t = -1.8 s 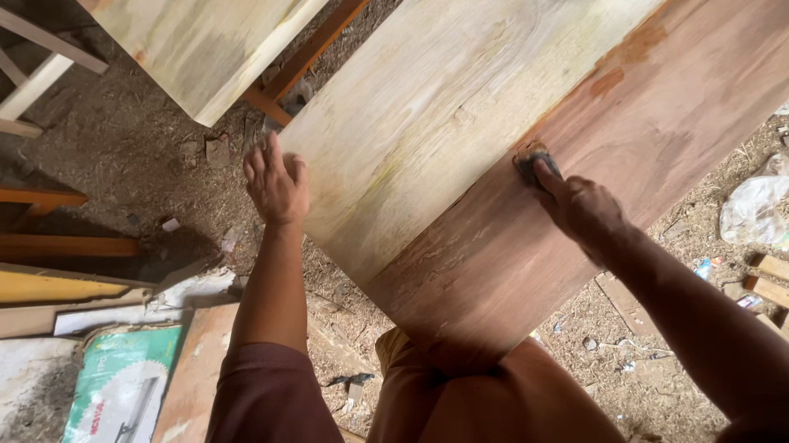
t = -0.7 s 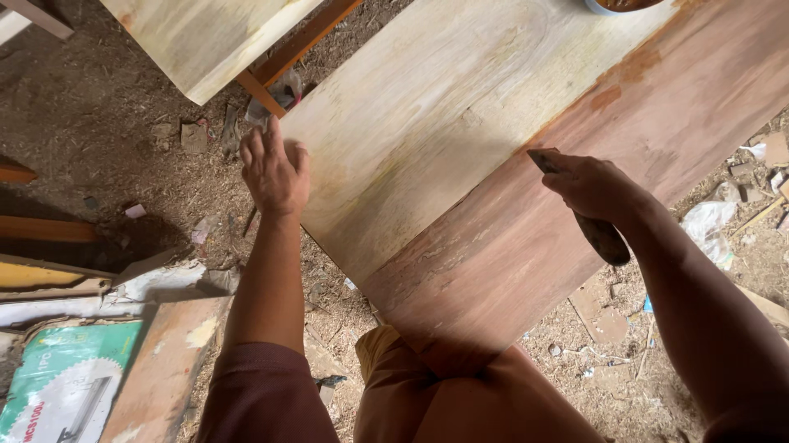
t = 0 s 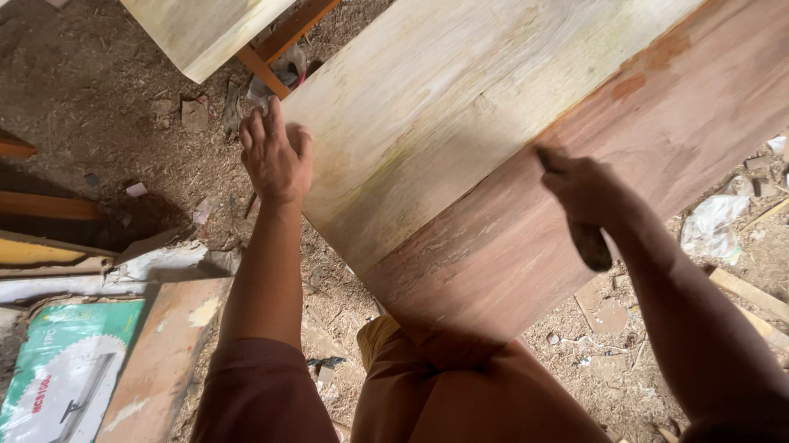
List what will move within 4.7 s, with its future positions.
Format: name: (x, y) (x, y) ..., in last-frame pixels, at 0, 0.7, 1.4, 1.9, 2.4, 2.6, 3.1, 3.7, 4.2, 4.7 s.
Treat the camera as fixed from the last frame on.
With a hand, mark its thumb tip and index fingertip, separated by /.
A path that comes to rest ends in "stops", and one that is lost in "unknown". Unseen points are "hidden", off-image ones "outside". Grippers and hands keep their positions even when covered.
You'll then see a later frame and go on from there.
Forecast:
putty knife with dark handle: (573, 208) (582, 226) (603, 198) (593, 208) (566, 218) (591, 214) (594, 213) (576, 271) (571, 228) (551, 234)
left hand: (303, 130)/(270, 99) (305, 133)/(271, 101) (303, 138)/(270, 109) (303, 141)/(270, 111) (302, 143)/(271, 113) (303, 144)/(270, 115) (303, 143)/(271, 115) (299, 141)/(269, 111) (303, 122)/(280, 82) outside/(536, 2)
right hand: (550, 177)/(547, 157) (551, 197)/(548, 180) (575, 170)/(570, 144) (572, 179)/(568, 158) (541, 188)/(537, 168) (557, 186)/(549, 159) (563, 179)/(555, 148) (546, 234)/(531, 211) (592, 207)/(568, 198) (561, 218)/(542, 207)

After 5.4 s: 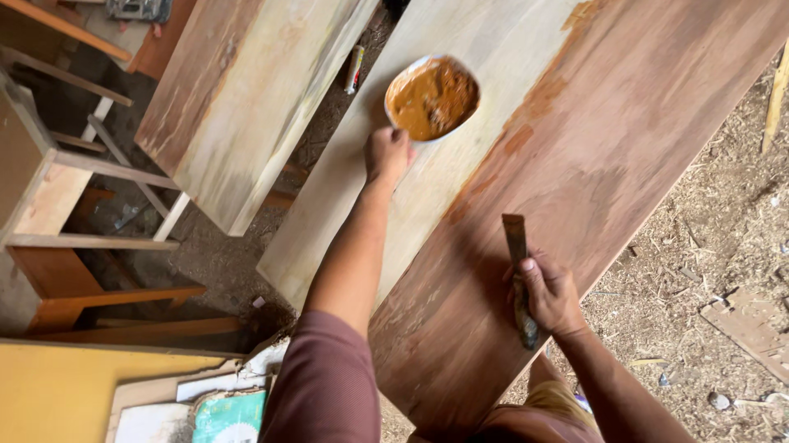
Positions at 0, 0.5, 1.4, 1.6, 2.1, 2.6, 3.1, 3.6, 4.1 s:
putty knife with dark handle: (520, 281) (524, 288) (466, 376) (457, 370) (411, 313) (404, 269) (414, 273) (418, 280) (421, 297)
white bowl of orange-brown wood filler: (432, 98) (312, 257) (309, 272) (315, 276) stops
left hand: (405, 125)/(410, 142) (312, 268)/(321, 278) (299, 268)/(297, 261) (306, 272)/(302, 265) (309, 271)/(305, 261) (304, 274)/(293, 259) stops
right hand: (524, 260)/(514, 238) (529, 254)/(513, 248) (471, 340)/(454, 350) (459, 333)/(443, 346) (397, 290)/(399, 294) (399, 279)/(376, 256) (406, 282)/(392, 262) (405, 285)/(396, 257) (415, 278)/(408, 280)

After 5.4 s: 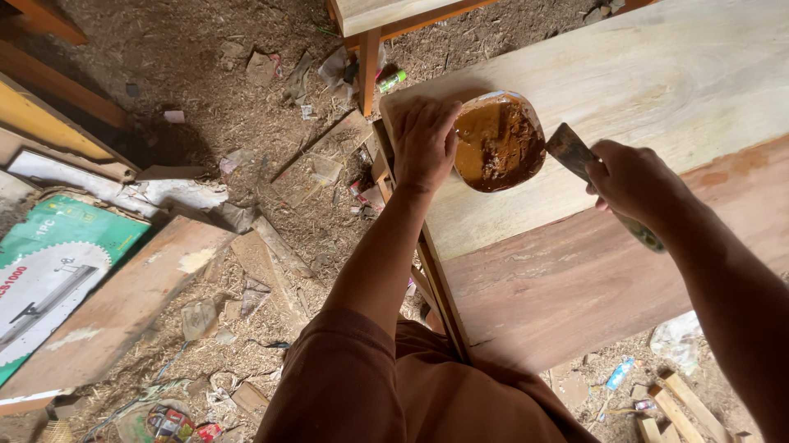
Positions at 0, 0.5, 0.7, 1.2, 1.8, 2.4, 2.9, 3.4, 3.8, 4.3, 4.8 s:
putty knife with dark handle: (604, 186) (594, 195) (584, 199) (596, 187) (585, 196) (581, 192) (577, 123) (603, 115) (599, 111) (605, 109) (593, 109)
right hand: (592, 164)/(592, 171) (572, 173)/(574, 187) (558, 180)/(557, 192) (560, 158)/(572, 172) (549, 170)/(564, 188) (538, 168)/(539, 179) (564, 139)/(549, 125) (569, 132)/(549, 124) (567, 125)/(543, 118) (574, 127)/(548, 121) (564, 133)/(541, 119)

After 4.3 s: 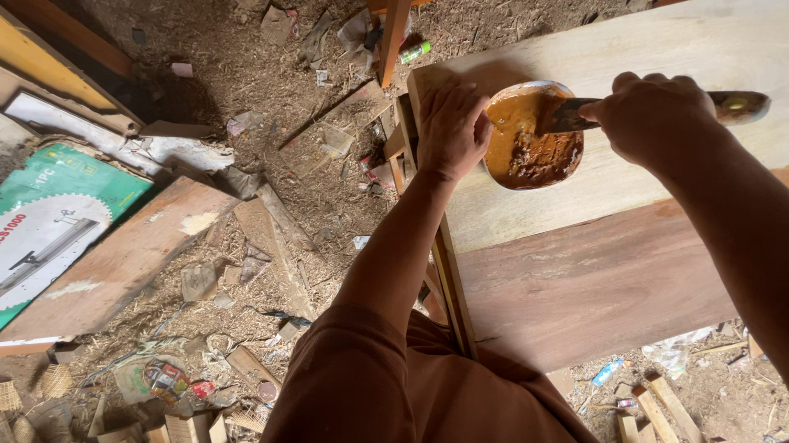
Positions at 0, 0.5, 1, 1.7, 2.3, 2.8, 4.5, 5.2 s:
putty knife with dark handle: (651, 112) (638, 111) (642, 109) (642, 130) (652, 290) (632, 338) hidden (654, 230)
left hand: (480, 116)/(482, 100) (479, 116)/(481, 99) (478, 113)/(481, 99) (478, 102)/(478, 93) (474, 88)/(471, 82) (456, 84)/(445, 51) (446, 97)/(422, 50) (452, 93)/(430, 46)
right hand: (614, 128)/(584, 118) (602, 134)/(578, 115) (611, 139)/(590, 123) (599, 134)/(583, 131) (680, 278)/(639, 261) (667, 322)/(635, 306) unknown

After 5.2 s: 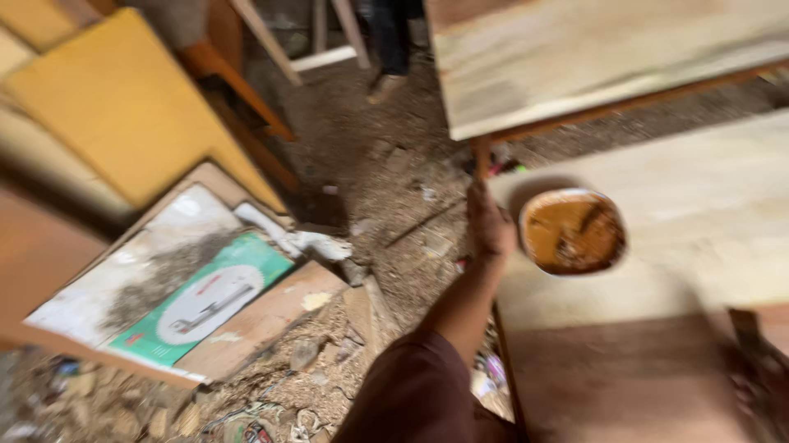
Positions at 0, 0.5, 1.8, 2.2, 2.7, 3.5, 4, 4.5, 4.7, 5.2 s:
putty knife with dark handle: (752, 348) (770, 389) (745, 399) (742, 395) (763, 404) (706, 400) (679, 403) (648, 403) (649, 405) (699, 405)
right hand: (748, 355)/(731, 341) (775, 359)/(757, 335) (711, 353)/(717, 336) (707, 362)/(715, 326) (726, 361)/(732, 327) (677, 363)/(687, 327) (652, 366)/(663, 333) (624, 373)/(637, 336) (627, 373)/(636, 339) (669, 366)/(683, 330)

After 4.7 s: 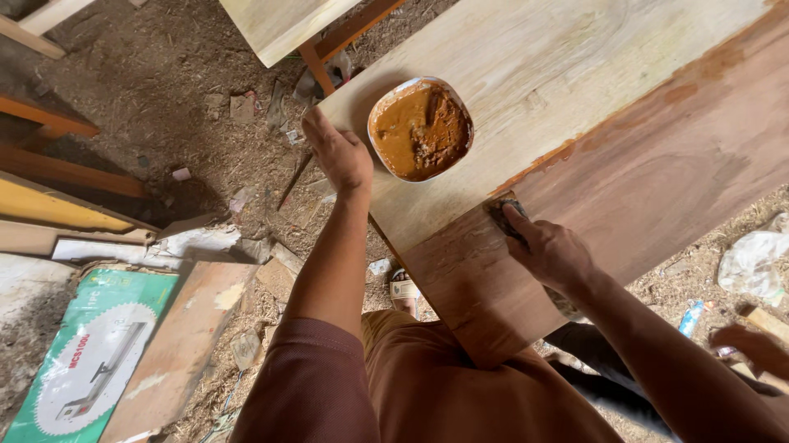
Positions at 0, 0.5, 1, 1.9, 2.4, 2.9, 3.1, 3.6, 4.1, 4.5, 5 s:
putty knife with dark handle: (535, 253) (568, 235) (556, 217) (553, 228) (548, 255) (602, 194) (600, 190) (511, 270) (525, 249) (531, 257) (536, 256)
right hand: (512, 236)/(510, 203) (539, 214)/(540, 178) (534, 190)/(533, 177) (530, 196)/(535, 171) (518, 222)/(515, 206) (579, 165)/(580, 138) (575, 161)/(577, 141) (487, 239)/(485, 231) (499, 239)/(500, 203) (499, 239)/(503, 202) (507, 231)/(510, 196)

